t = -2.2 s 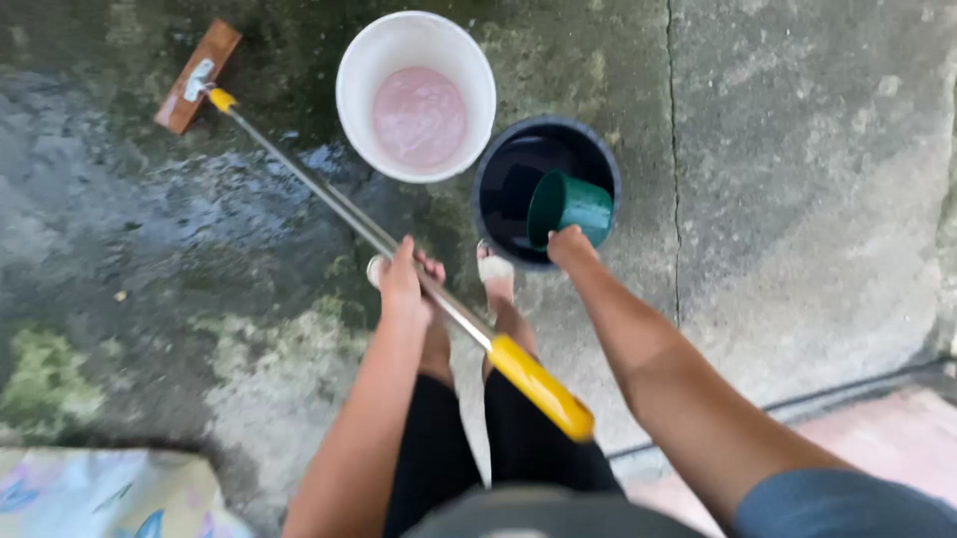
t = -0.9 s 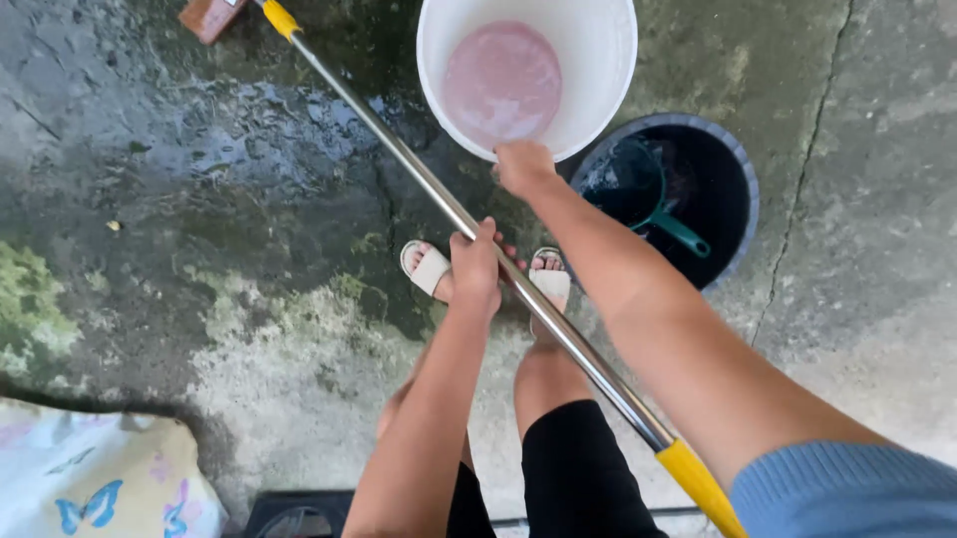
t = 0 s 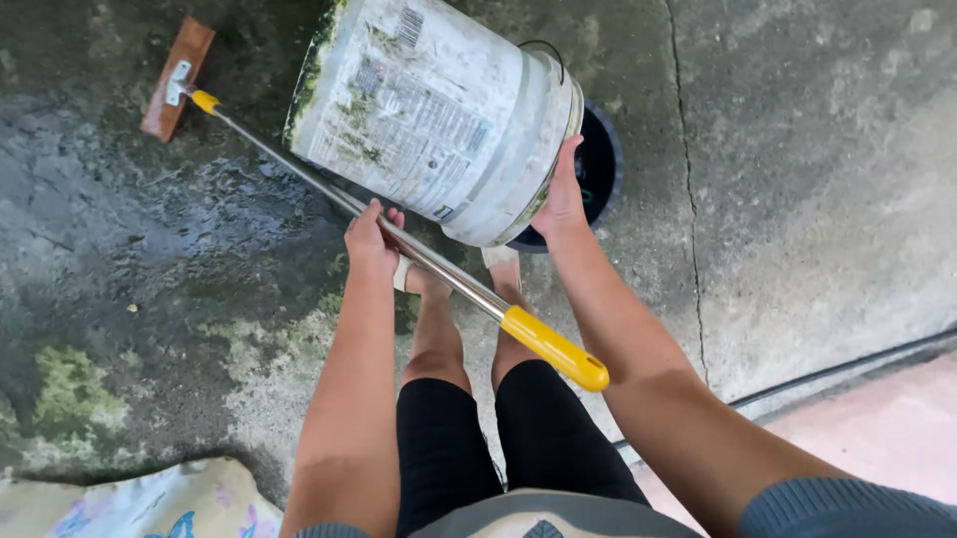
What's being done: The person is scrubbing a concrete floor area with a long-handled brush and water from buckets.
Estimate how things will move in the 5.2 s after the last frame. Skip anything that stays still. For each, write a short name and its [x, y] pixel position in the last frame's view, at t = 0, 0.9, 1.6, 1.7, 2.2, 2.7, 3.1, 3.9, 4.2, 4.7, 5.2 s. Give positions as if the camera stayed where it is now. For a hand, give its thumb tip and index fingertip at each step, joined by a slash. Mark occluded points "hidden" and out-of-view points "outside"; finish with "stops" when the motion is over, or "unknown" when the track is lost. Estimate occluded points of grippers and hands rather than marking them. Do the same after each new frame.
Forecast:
long-handled scrub brush with yellow grip: [381, 223] [393, 199] [394, 186] [399, 186] [406, 205] [419, 217] [385, 252] [392, 267] [437, 295] [487, 384] [512, 464]
green plastic water dipper: [583, 179] [583, 179] [583, 179] [583, 179] [583, 179] [537, 173] [519, 184] [387, 110] [406, 142] [446, 233] [497, 254]
white plastic bucket: [434, 117] [429, 50] [473, 23] [478, 26] stops
left hand: [374, 200]/[376, 208] [366, 174]/[363, 177] [413, 177]/[395, 181] [416, 176]/[399, 182] [428, 200]/[412, 203] [436, 210]/[414, 214] [377, 223]/[379, 234] [377, 228]/[391, 240] [424, 265]/[429, 275] [465, 371]/[425, 362] [502, 452]/[453, 436]
right hand: [580, 134]/[524, 125] [407, 89]/[427, 66] [487, 94]/[480, 92] [498, 101]/[489, 93] [547, 211]/[573, 178] [530, 185]/[530, 209] [535, 213]/[554, 234] [420, 174]/[447, 192] [438, 182]/[460, 188] [477, 278]/[493, 283] [518, 299]/[526, 314]

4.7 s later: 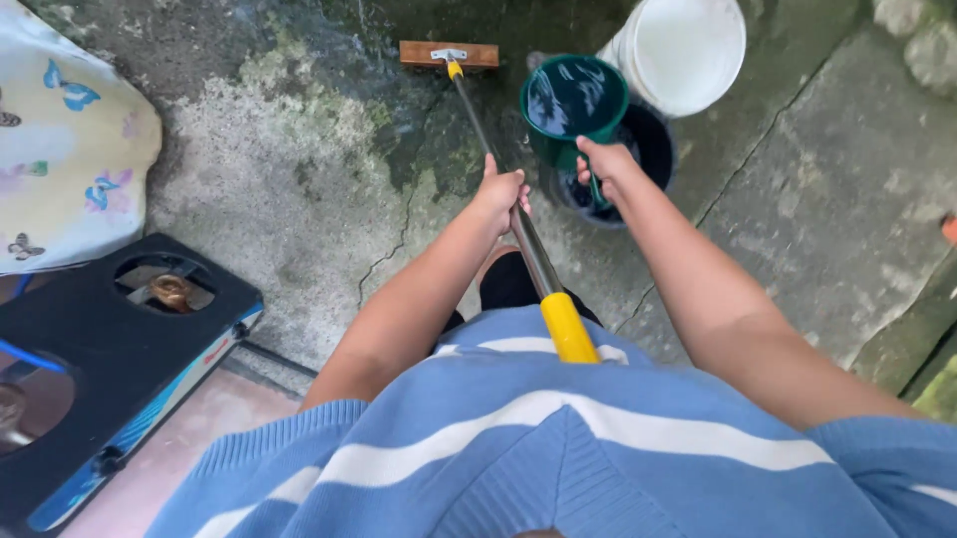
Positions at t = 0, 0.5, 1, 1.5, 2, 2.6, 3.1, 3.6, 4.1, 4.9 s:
long-handled scrub brush with yellow grip: [511, 206] [461, 279] [486, 256] [476, 294] [444, 332] [483, 248] [459, 254] [465, 255] [456, 254] [420, 309]
green plastic water dipper: [574, 108] [572, 161] [599, 166] stops
left hand: [522, 174]/[486, 157] [472, 258]/[442, 225] [500, 259]/[469, 223] [493, 319]/[487, 322] [448, 366]/[435, 330] [489, 282]/[470, 249] [435, 352]/[431, 320] [437, 357]/[435, 324] [437, 322]/[436, 297] [394, 412]/[394, 374]
right hand: [578, 138]/[581, 152] [568, 189]/[560, 204] [608, 170]/[589, 172] [450, 233]/[453, 233] [444, 266]/[447, 264] [481, 190]/[494, 177] [459, 225]/[477, 210] [460, 235]/[487, 219] [463, 197]/[489, 181] [420, 266]/[449, 249]

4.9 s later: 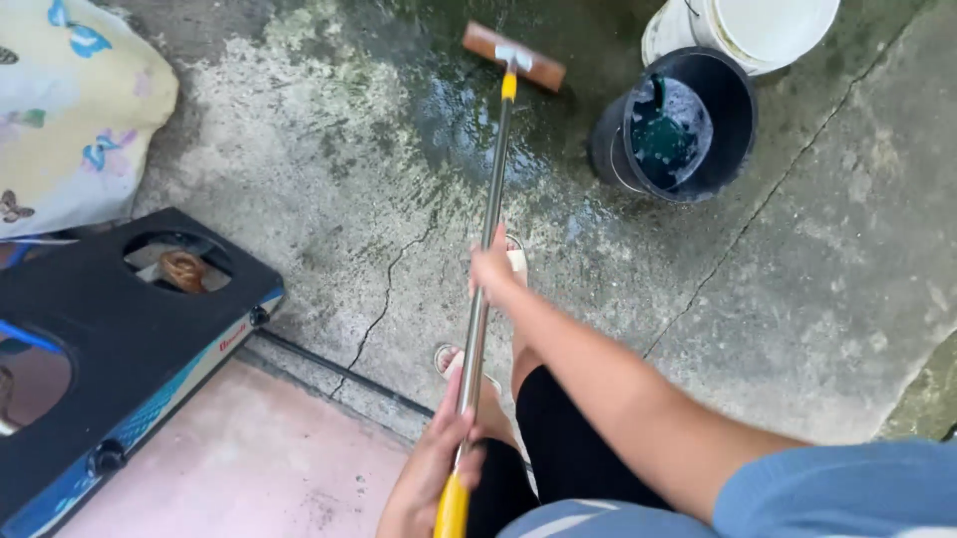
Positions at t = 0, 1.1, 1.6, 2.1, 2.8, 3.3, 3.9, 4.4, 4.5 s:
long-handled scrub brush with yellow grip: [481, 291] [522, 284] [573, 358] [614, 294] [609, 366] [687, 336] [734, 289] [625, 258] [609, 233]
left hand: [467, 413]/[459, 367] [531, 375]/[533, 318] [617, 455]/[561, 388] [680, 366]/[615, 318] [680, 450]/[614, 404] [668, 292]/[684, 297] [674, 232]/[689, 243] [632, 260]/[625, 263] [595, 231]/[587, 231]
right hand: [474, 245]/[505, 227] [504, 242]/[509, 247] [543, 317]/[562, 284] [576, 260]/[586, 236] [566, 328]/[566, 313] [705, 318]/[675, 309] [935, 425]/[886, 369] [780, 402]/[769, 359] [746, 360]/[738, 316]

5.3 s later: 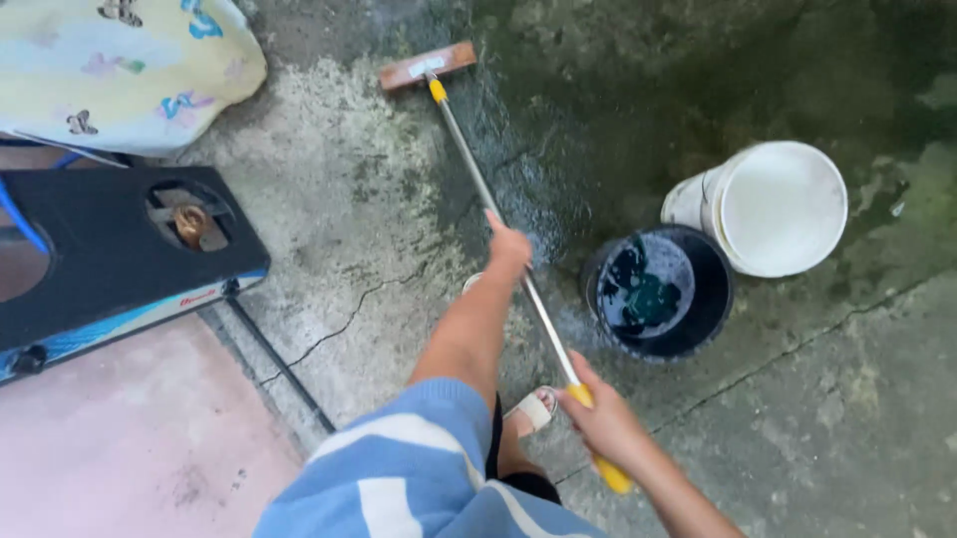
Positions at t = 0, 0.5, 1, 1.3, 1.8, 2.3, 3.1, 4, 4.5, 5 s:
long-handled scrub brush with yellow grip: [517, 266] [506, 244] [489, 197] [572, 299] [629, 464] [535, 400] [497, 361] [537, 247] [458, 285] [571, 209]
left hand: [520, 238]/[482, 208] [519, 227]/[480, 206] [471, 170]/[507, 195] [582, 290]/[553, 269] [630, 416]/[587, 361] [545, 428]/[539, 410] [467, 455]/[461, 423] [473, 324]/[479, 291] [385, 355]/[400, 316] [529, 258]/[533, 231]
right hand: [559, 396]/[574, 353] [553, 363]/[573, 325] [528, 310]/[545, 269] [636, 446]/[648, 394] outside [545, 456]/[543, 447] [481, 359]/[517, 346] [531, 227]/[564, 227] [470, 261]/[507, 266] [577, 185]/[599, 186]

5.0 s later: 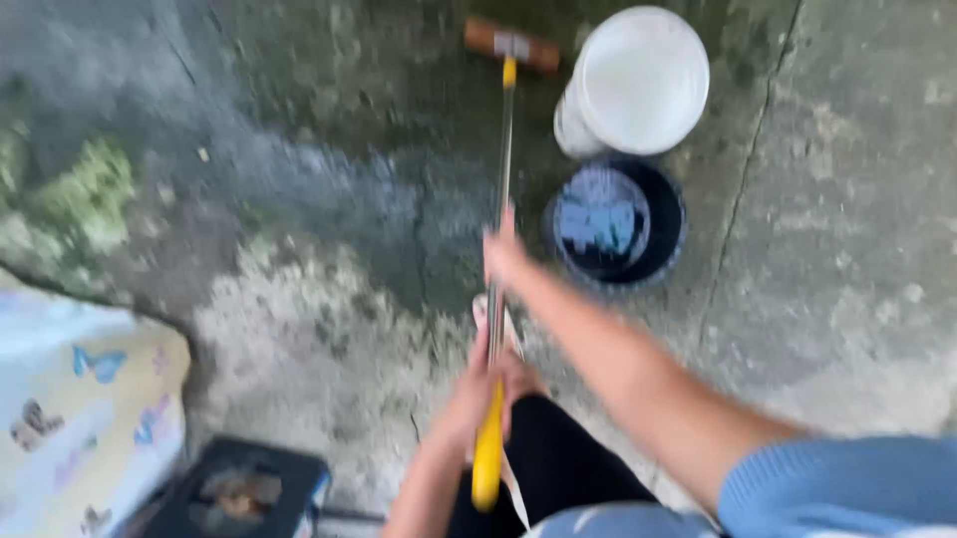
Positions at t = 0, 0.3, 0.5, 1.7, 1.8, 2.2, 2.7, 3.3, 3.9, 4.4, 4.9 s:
long-handled scrub brush with yellow grip: [498, 269] [501, 226] [532, 168] [570, 237] [573, 250] [495, 306] [504, 264] [466, 310] [520, 303] [475, 343] [545, 199]
left hand: [503, 361]/[486, 326] [508, 315]/[490, 281] [536, 248]/[517, 223] [562, 341]/[548, 298] [561, 341]/[549, 301] [480, 416]/[470, 369] [482, 371]/[474, 326] [456, 423]/[443, 358] [510, 429]/[499, 354] [455, 454]/[448, 392] [524, 264]/[514, 232]
right hand: [486, 233]/[502, 214] [493, 203]/[521, 182] [514, 156]/[541, 134] [557, 220]/[571, 209] [559, 226]/[577, 213] [486, 276]/[519, 257] [497, 242]/[527, 230] [462, 262]/[497, 245] [516, 254]/[526, 248] [482, 297]/[519, 282] [536, 172]/[569, 163]

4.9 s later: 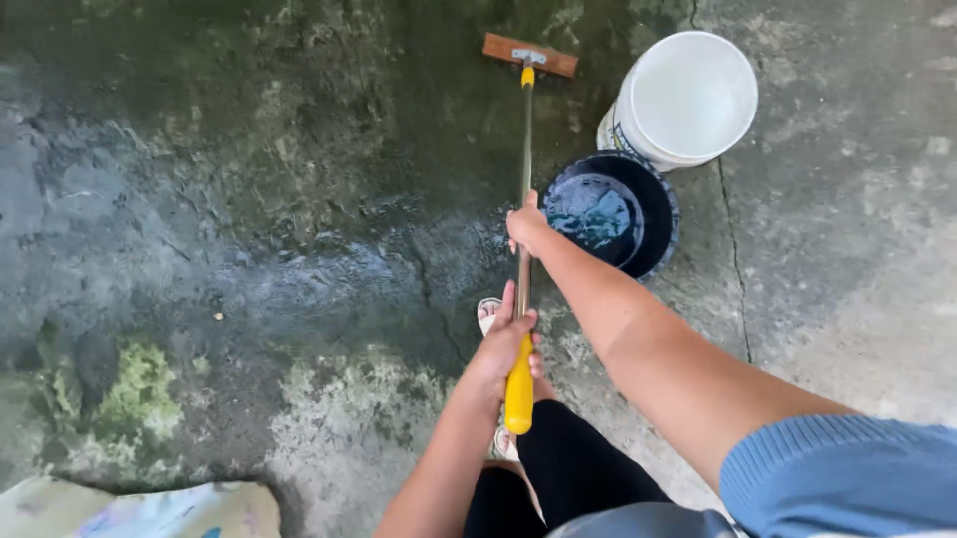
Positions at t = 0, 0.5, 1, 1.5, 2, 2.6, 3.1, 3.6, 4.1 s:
long-handled scrub brush with yellow grip: [525, 239] [472, 287] [389, 424] [405, 414] [418, 399] [464, 348] [465, 204] [448, 236] [490, 235]
left hand: [529, 320]/[509, 288] [461, 360]/[450, 326] outside/[347, 498] [371, 526]/[370, 463] [392, 505]/[390, 448] [470, 437]/[448, 391] [474, 264]/[452, 237] [462, 296]/[436, 266] [525, 286]/[487, 256]
right hand: [507, 211]/[534, 189] [468, 246]/[499, 224] [405, 367]/[445, 344] [416, 333]/[437, 313] [418, 322]/[422, 318] [455, 303]/[458, 279] [460, 189]/[479, 152] [438, 209]/[454, 175] [460, 205]/[463, 195]

